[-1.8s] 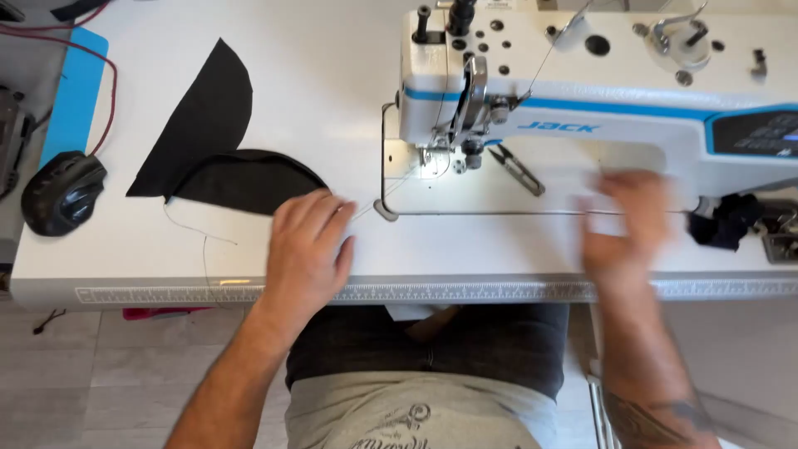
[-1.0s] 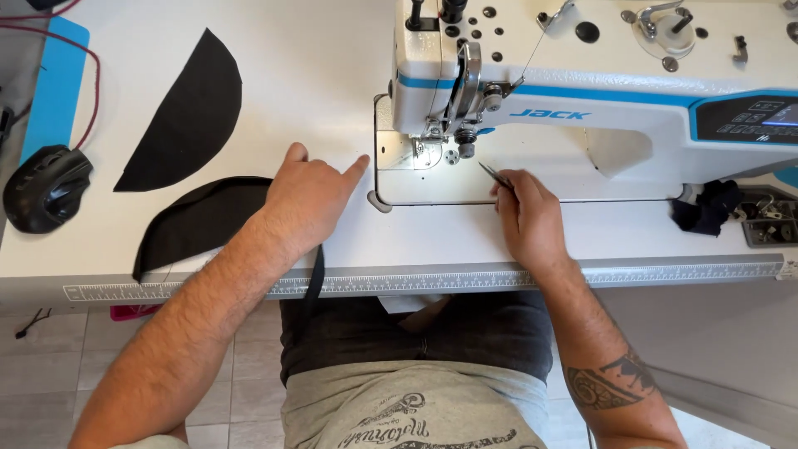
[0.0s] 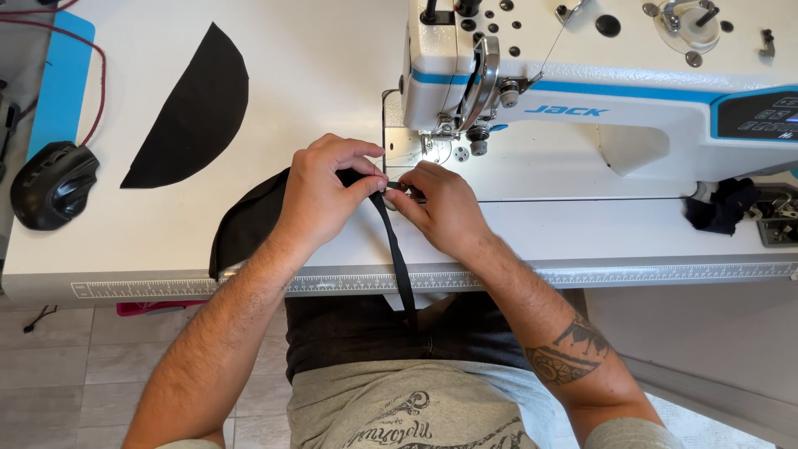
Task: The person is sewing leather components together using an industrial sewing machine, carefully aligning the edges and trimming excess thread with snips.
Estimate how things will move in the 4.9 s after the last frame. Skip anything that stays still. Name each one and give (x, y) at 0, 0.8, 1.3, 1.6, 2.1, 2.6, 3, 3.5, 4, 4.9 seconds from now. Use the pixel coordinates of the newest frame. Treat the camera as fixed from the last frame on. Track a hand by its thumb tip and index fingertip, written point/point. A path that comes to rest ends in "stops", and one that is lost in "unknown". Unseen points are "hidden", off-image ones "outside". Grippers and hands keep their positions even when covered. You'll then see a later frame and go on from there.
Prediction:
metal thread snips: (407, 190) (448, 197) (411, 234) (390, 255) (358, 288) (357, 287) (356, 290) (410, 281) (469, 271) (513, 241)
black half-moon leather piece with piped edge: (256, 218) (280, 214) (332, 161) (332, 181) (334, 190) (335, 194) stops
narrow black leather strip: (399, 262) (405, 282) hidden hidden hidden hidden hidden hidden hidden (159, 102)
left hand: (380, 181)/(382, 155) (376, 208)/(374, 203) (350, 241)/(346, 236) (328, 267)/(328, 236) (335, 281)/(334, 254) (342, 284)/(333, 264) (347, 293)/(336, 263) (350, 300)/(331, 255) (165, 194)/(182, 170) (258, 145)/(267, 137)
right hand: (389, 189)/(401, 188) (445, 190)/(437, 198) (448, 252)/(427, 271) (386, 298)/(372, 318) (364, 277)/(352, 305) (364, 282)/(352, 308) (360, 284)/(353, 311) (360, 288)/(357, 315) (466, 274)/(455, 274) (503, 242)/(503, 229)

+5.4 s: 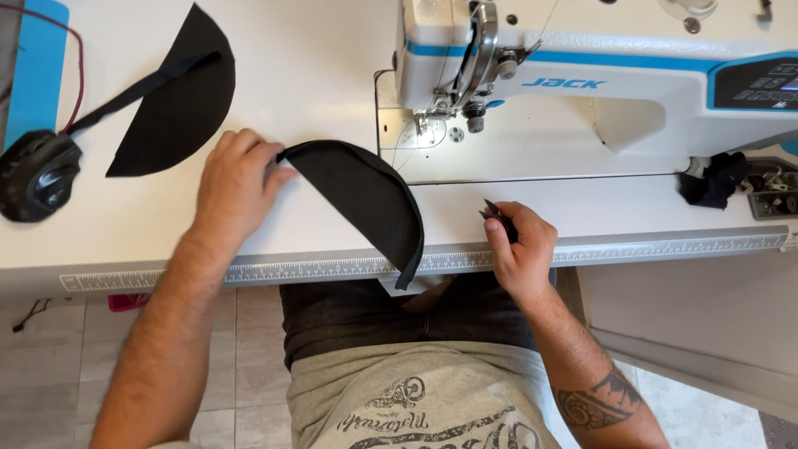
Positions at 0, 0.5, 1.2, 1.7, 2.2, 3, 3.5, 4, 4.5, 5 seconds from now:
metal thread snips: (501, 220) (475, 220) (277, 191) (283, 200) (470, 186) (574, 159) (574, 160) (584, 159) stops
black half-moon leather piece with piped edge: (365, 200) (380, 222) (392, 205) (398, 214) (367, 222) (367, 222) (367, 222) (367, 222) (367, 222) (346, 197)
half-moon leather piece, black with grey back: (182, 100) (182, 100) (182, 100) (182, 100) (182, 100) (182, 100) (210, 108) (367, 330) (367, 236) (367, 247)
left hand: (290, 172)/(280, 155) (279, 207)/(282, 187) (254, 185)/(266, 190) (250, 192)/(262, 198) (264, 362)/(296, 348) (203, 168)/(193, 137) (192, 137)/(224, 127) (353, 282)/(371, 279) (316, 192)/(315, 167) (305, 200)/(303, 193)
right hand: (491, 217)/(492, 207) (457, 218)/(466, 209) (277, 193)/(301, 198) (278, 207)/(308, 204) (460, 199)/(466, 174) (561, 163)/(585, 142) (563, 164)/(586, 145) (427, 335)/(401, 283) (411, 214)/(413, 204) (403, 224)/(406, 224)

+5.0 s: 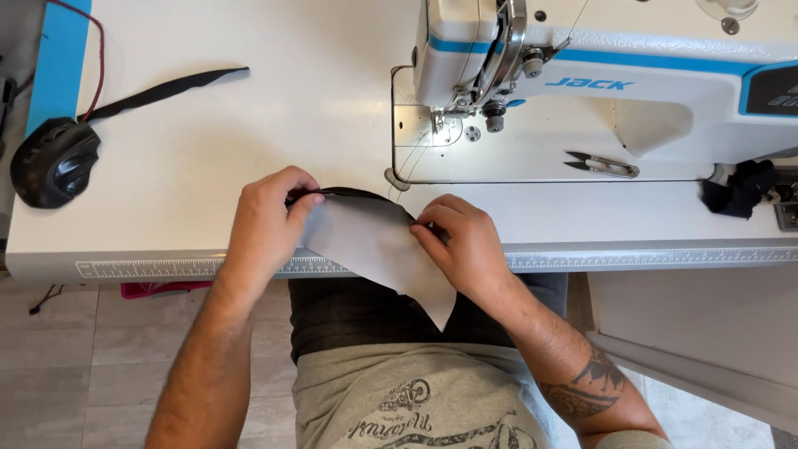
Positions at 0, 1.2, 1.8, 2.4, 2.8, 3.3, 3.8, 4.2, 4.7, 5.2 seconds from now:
black half-moon leather piece with piped edge: (359, 195) (367, 190) hidden hidden (361, 195) (313, 194) (260, 193) hidden hidden hidden
half-moon leather piece, black with grey back: (380, 247) (331, 187) (310, 171) (310, 171) (329, 168) (356, 200) (354, 195) (360, 205) (395, 212) (413, 216)
left hand: (318, 196)/(316, 189) (392, 148)/(426, 121) (420, 182)/(424, 171) (439, 176)/(424, 167) (346, 141)/(325, 128) (358, 168)/(353, 155) (363, 154)/(360, 127) (370, 163)/(366, 150) (418, 171)/(419, 158) (420, 197)/(418, 166)
right hand: (416, 224)/(418, 224) (510, 158)/(527, 172) (455, 152)/(456, 155) (466, 128)/(472, 139) (517, 117)/(524, 127) (440, 159)/(445, 156) (410, 200)/(396, 160) (414, 204)/(399, 170) (449, 204)/(440, 189) (455, 206)/(448, 195)

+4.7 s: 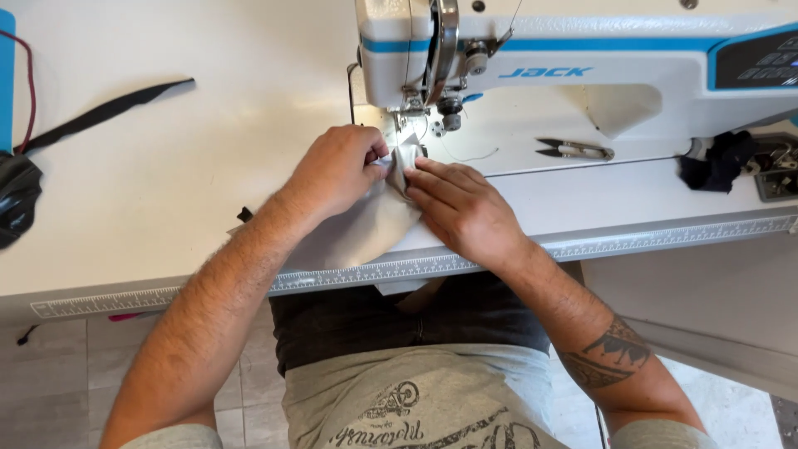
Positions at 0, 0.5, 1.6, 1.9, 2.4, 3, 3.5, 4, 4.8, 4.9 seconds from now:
half-moon leather piece, black with grey back: (355, 222) (375, 225) (371, 232) (354, 210) (352, 214) (353, 211) (351, 212) (362, 200) stops
left hand: (383, 172)/(383, 158) (388, 199)/(382, 167) (389, 169)/(387, 167) (378, 145)/(374, 145) (374, 152)/(371, 154) (373, 150)/(371, 149) (372, 147)/(371, 146) (373, 137)/(372, 136) stops
right hand: (416, 206)/(405, 191) (422, 208)/(413, 197) (416, 208)/(408, 198) (401, 208)/(395, 175) (398, 217)/(393, 181) (397, 207)/(397, 165) (402, 198)/(401, 153) (409, 194)/(403, 139) (409, 195)/(404, 147) (410, 195)/(403, 147)

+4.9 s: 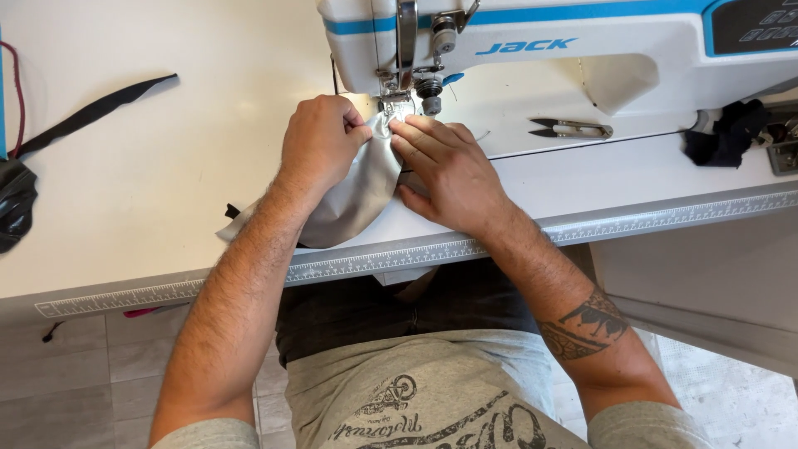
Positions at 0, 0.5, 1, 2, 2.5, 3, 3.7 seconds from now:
half-moon leather piece, black with grey back: (347, 196) (347, 192) (321, 205) (297, 200) (300, 198) (298, 197) (289, 184)
left hand: (359, 128)/(358, 125) (361, 128)/(359, 125) (370, 149)/(381, 144) (384, 180)/(394, 151) (379, 178)/(395, 154) (391, 184)/(399, 156) (382, 179)/(395, 153)
right hand: (398, 186)/(388, 137) (399, 186)/(388, 138) (397, 198)/(387, 181) (395, 194)/(387, 181) (683, 112)/(670, 92) unknown

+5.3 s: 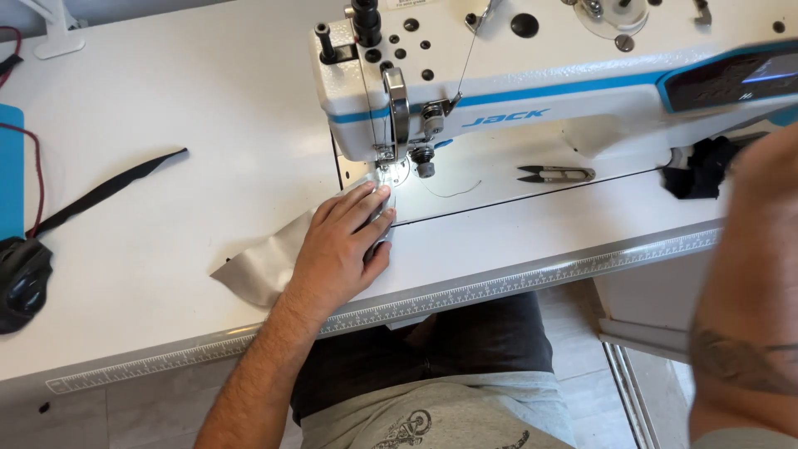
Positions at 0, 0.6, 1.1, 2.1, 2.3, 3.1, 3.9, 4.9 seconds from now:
half-moon leather piece, black with grey back: (297, 247) (293, 248) (295, 249) (296, 252) (294, 251) (286, 241) (288, 236) (286, 232)
left hand: (389, 239)/(395, 212) (386, 238)/(398, 214) (386, 238)/(396, 214) (385, 241)/(395, 216) (383, 238)/(393, 215) (381, 241)/(384, 201) (377, 238)/(382, 211) (373, 230)/(377, 200)
right hand: (768, 124)/(735, 95) (424, 214)/(418, 185) (420, 213)/(417, 179) (422, 214)/(418, 186) (418, 215)/(414, 190) (410, 231)/(403, 215) (407, 234)/(388, 204) (406, 237)/(384, 212)

